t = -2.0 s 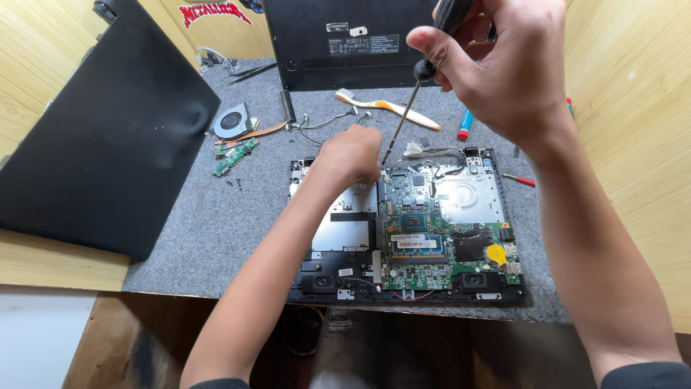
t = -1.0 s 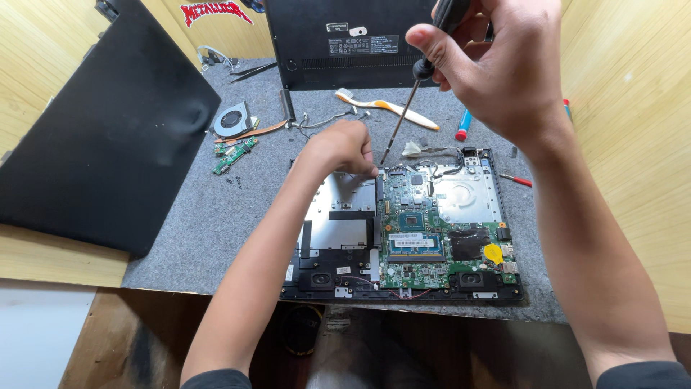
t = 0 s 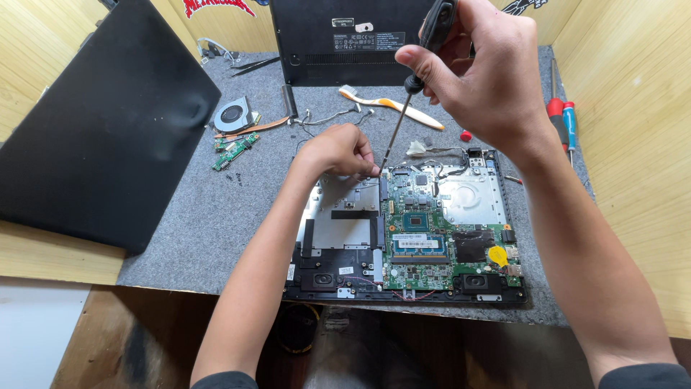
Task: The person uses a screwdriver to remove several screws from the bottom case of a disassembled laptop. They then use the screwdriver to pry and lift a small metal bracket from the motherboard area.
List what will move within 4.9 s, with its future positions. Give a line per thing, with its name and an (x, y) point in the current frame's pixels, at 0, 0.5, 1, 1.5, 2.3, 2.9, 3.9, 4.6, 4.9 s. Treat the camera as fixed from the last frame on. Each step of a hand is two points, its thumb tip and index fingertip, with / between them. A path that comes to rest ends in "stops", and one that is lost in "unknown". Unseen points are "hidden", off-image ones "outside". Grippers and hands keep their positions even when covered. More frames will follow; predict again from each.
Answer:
black-handled screwdriver: (413, 83) (411, 86) (408, 88) (397, 99) (394, 101) (403, 96) (376, 91) (383, 87) (378, 100)
left hand: (377, 174)/(370, 174) (378, 175)/(369, 174) (378, 172)/(371, 172) (408, 116)/(390, 116) (406, 121)/(388, 102) (374, 171)/(378, 174) (393, 101)/(375, 90) (392, 107)/(378, 91) (381, 106)/(387, 79)
right hand: (394, 52)/(438, 49) (392, 55)/(433, 51) (382, 67)/(426, 48) (362, 73)/(423, 72) (365, 71)/(418, 31) (377, 51)/(446, 26) (371, 48)/(363, 1) (344, 69)/(355, 44) (375, 53)/(354, 29)

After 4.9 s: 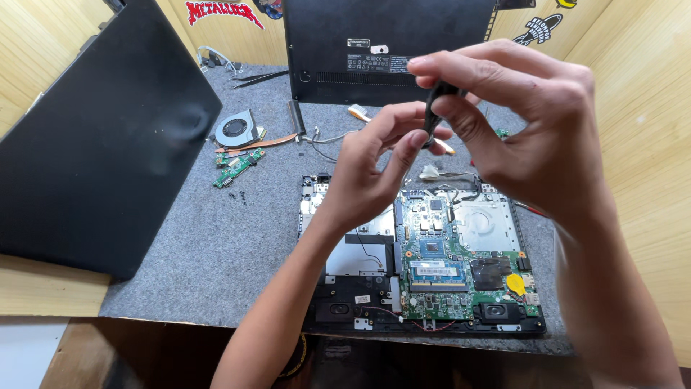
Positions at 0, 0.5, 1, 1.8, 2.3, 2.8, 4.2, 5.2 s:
left hand: (426, 139)/(431, 112) (424, 147)/(438, 127) (437, 151)/(417, 134) (386, 221)/(375, 215) (356, 219)/(369, 220) (376, 218)/(372, 226) (384, 214)/(382, 213) (383, 214)/(381, 214)
right hand: (435, 88)/(418, 64) (449, 94)/(429, 60) (432, 96)/(428, 62) (418, 97)/(433, 66) (439, 79)/(451, 54) (447, 74)/(451, 52) (437, 106)/(421, 59) (407, 98)/(424, 77)

